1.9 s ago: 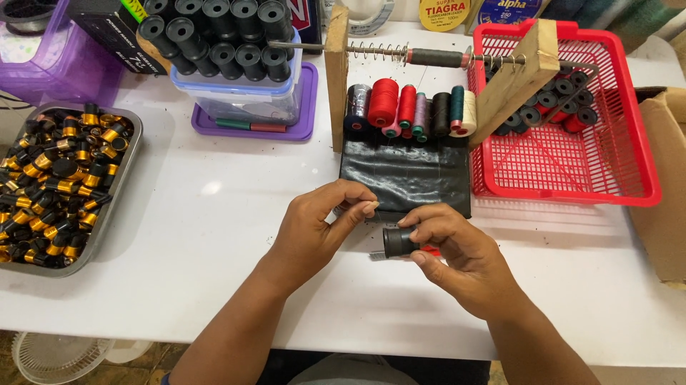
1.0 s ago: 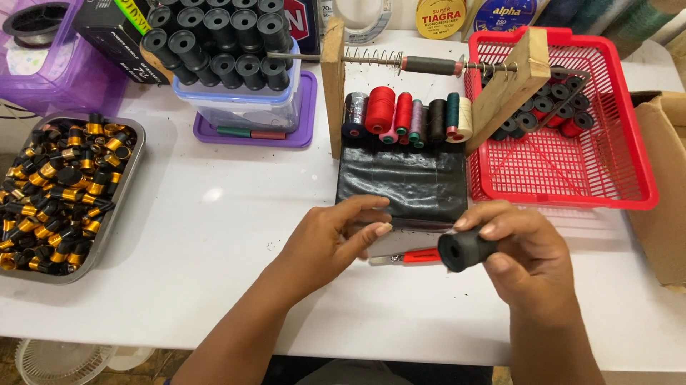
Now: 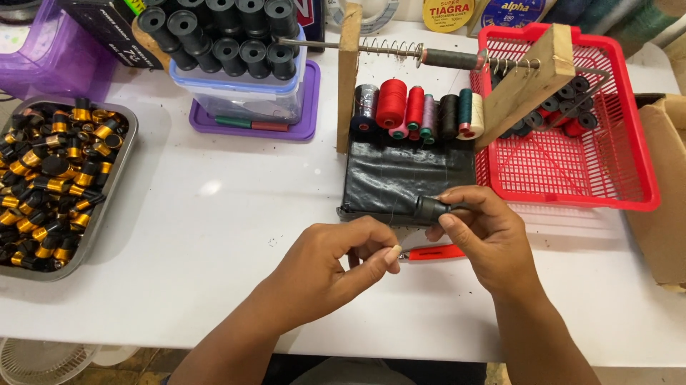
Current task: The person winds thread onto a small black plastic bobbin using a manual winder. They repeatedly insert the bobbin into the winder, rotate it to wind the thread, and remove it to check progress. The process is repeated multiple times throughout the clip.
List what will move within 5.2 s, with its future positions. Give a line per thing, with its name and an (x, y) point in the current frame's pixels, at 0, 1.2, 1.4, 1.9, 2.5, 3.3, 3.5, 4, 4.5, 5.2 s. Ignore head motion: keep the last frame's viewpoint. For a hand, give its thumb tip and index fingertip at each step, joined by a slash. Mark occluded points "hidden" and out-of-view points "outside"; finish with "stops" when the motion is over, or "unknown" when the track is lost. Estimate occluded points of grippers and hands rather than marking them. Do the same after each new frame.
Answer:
small black plastic bobbin: (433, 210) (412, 243) (415, 247) (431, 249) (455, 217) (461, 206) (461, 200) (468, 190) (447, 181) (402, 217)
left hand: (395, 255)/(395, 263) (378, 207)/(379, 203) (379, 209)/(379, 204) (385, 218)/(383, 214) (391, 230)/(389, 217) (394, 226)/(394, 222) (398, 227)/(399, 221) (399, 243)/(397, 231) (396, 240)/(394, 241) (376, 213)/(380, 209)
right hand: (445, 221)/(445, 203) (424, 261)/(420, 237) (425, 264)/(426, 240) (443, 265)/(447, 239) (470, 233)/(477, 207) (481, 218)/(477, 194) (482, 212)/(476, 189) (490, 199)/(479, 179) (465, 183)/(459, 169) (410, 227)/(407, 202)

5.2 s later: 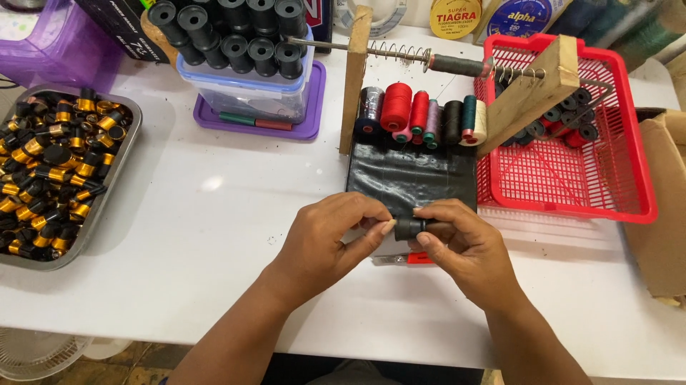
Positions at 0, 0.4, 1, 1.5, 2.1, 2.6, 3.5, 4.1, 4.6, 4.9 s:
small black plastic bobbin: (411, 228) (408, 233) (407, 237) (410, 242) (499, 218) (476, 205) (410, 240) (409, 262) (438, 272) (500, 257)
left hand: (387, 225)/(391, 221) (380, 209)/(382, 205) (384, 206)/(385, 203) (384, 212)/(383, 211) (415, 274)/(421, 259) (417, 282)/(419, 284) (376, 216)/(381, 215) (372, 206)/(376, 205) (379, 210)/(383, 208) (399, 241)/(404, 222)
right hand: (418, 239)/(416, 213) (419, 249)/(416, 222) (419, 254)/(411, 229) (421, 256)/(415, 235) (524, 227)/(519, 206) (490, 210)/(491, 196) (417, 251)/(419, 229) (416, 279)/(414, 255) (450, 289)/(454, 266) (524, 274)/(523, 243)

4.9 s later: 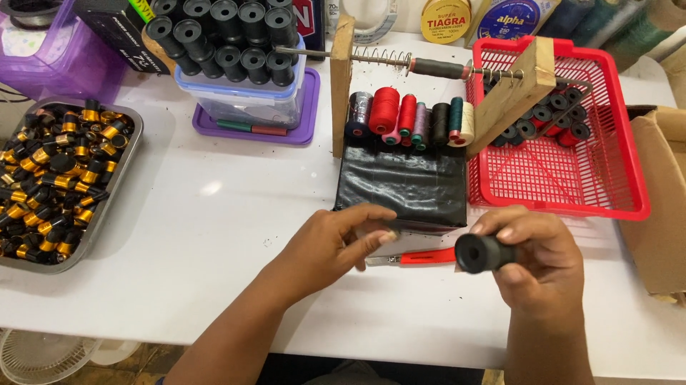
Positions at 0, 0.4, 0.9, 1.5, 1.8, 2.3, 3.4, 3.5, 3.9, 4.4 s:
small black plastic bobbin: (485, 253) (471, 207) (419, 232) (420, 256) (442, 249) (453, 241) (451, 216) (448, 215) (444, 220) (409, 252)
left hand: (388, 240)/(395, 222) (393, 291)/(405, 286) (380, 254)/(383, 259) (376, 227)/(383, 230) (381, 230)/(388, 234) (386, 234)/(394, 235) (380, 226)/(382, 229) (380, 226)/(382, 229) (377, 225)/(380, 228) (373, 221)/(370, 228)
right hand: (507, 270)/(506, 240) (487, 212)/(485, 198) (428, 242)/(429, 222) (428, 257)/(412, 238) (440, 254)/(420, 223) (463, 241)/(454, 216) (474, 230)/(449, 201) (474, 225)/(448, 201) (469, 225)/(450, 200) (420, 265)/(414, 241)

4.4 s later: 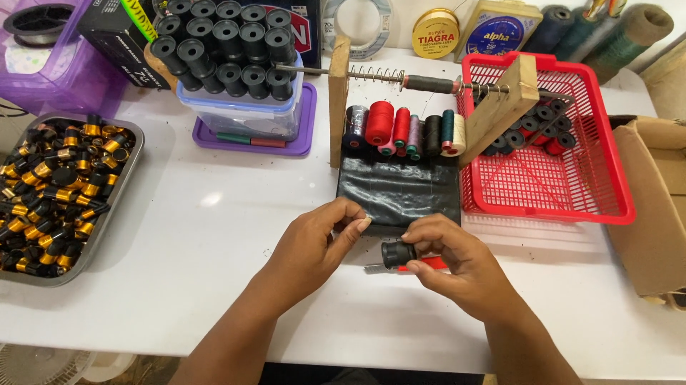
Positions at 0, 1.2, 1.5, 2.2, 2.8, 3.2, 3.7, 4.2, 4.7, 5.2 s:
small black plastic bobbin: (399, 253) (417, 228) (420, 243) (405, 241) (425, 225) (427, 225) (433, 228) (429, 239) (400, 259) (422, 227)
left hand: (363, 223)/(361, 231) (384, 250)/(393, 233) (380, 250)/(392, 228) (363, 239)/(365, 235) (378, 254)/(376, 256) (382, 256)/(379, 254) (389, 255)/(391, 239) (386, 249)/(392, 228) (363, 230)/(363, 220) (370, 250)/(372, 249)
right hand: (409, 266)/(403, 243) (426, 243)/(431, 221) (432, 254)/(433, 232) (409, 260)/(412, 241) (424, 247)/(438, 225) (426, 247)/(444, 226) (439, 244)/(449, 224) (447, 247)/(443, 230) (408, 275)/(409, 254) (422, 248)/(436, 229)

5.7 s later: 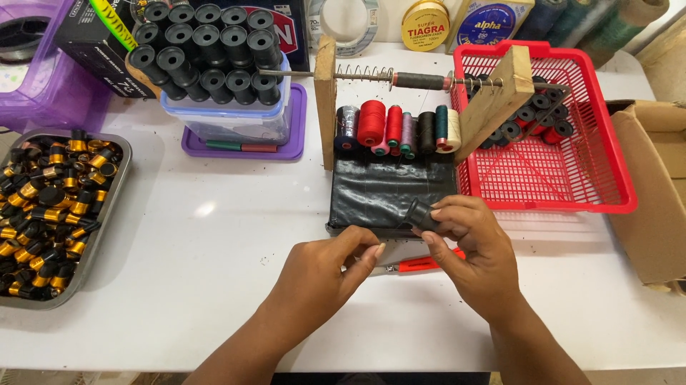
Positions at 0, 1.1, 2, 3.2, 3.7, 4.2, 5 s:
small black plastic bobbin: (422, 216) (425, 224) (401, 238) (446, 206) (444, 211) (430, 255) (405, 245)
left hand: (375, 253)/(374, 252) (377, 256)/(380, 247) (360, 248)/(360, 252) (370, 257)/(369, 252) (368, 250)/(370, 254) (367, 246)/(368, 250) (342, 235)/(347, 225)
right hand: (427, 238)/(434, 216) (434, 243)/(440, 220) (405, 261)/(413, 237) (450, 227)/(465, 207) (457, 225)/(459, 207) (454, 266)/(441, 244) (409, 272)/(416, 245)

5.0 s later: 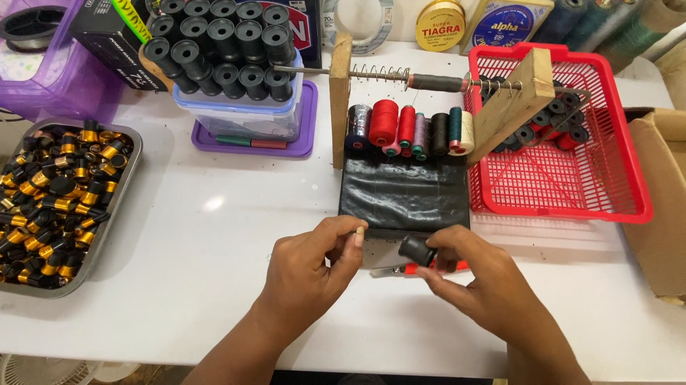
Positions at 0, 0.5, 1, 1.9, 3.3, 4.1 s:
small black plastic bobbin: (418, 250) (450, 221) (460, 214) (459, 212) (411, 319) (419, 233)
left hand: (357, 238)/(362, 229) (374, 251)/(378, 250) (380, 252)/(382, 249) (388, 250)/(387, 250) (372, 243)/(380, 221) (366, 248)/(365, 250)
right hand: (422, 278)/(430, 251) (446, 243)/(468, 218) (454, 241)/(480, 213) (472, 225)/(481, 203) (430, 327)/(417, 306) (418, 257)/(430, 234)

